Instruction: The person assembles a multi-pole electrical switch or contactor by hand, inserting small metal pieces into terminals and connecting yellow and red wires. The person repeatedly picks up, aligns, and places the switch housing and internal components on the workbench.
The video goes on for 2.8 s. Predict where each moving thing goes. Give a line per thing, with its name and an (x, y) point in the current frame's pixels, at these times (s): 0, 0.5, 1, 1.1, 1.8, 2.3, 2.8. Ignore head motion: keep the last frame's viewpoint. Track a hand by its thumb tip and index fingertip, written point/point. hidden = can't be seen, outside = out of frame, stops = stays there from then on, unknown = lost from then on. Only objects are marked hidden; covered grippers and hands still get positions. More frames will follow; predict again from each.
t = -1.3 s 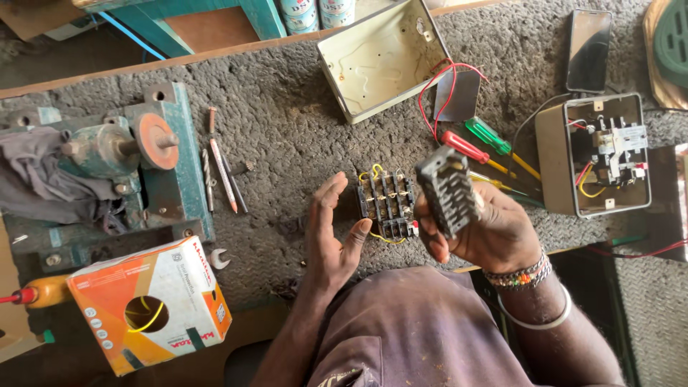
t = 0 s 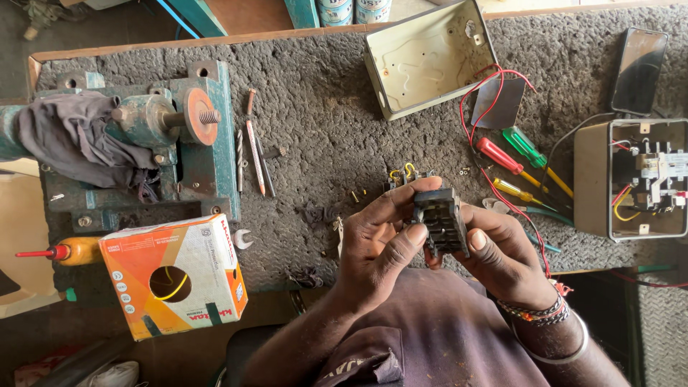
black plastic contactor housing block: (441, 221) (438, 217) (438, 219) (438, 220) (433, 215) (445, 212) (425, 198)
left hand: (421, 229)/(431, 182) (418, 224)/(427, 178) (421, 223)/(431, 179) (422, 222)/(432, 178) (426, 213)/(427, 181) (414, 207)/(422, 171) (393, 215)/(395, 172)
right hand: (479, 239)/(432, 235) (475, 236)/(429, 234) (473, 233)/(432, 231) (473, 232)/(432, 229) (466, 226)/(428, 232) (475, 222)/(442, 217) (446, 212)/(445, 183)

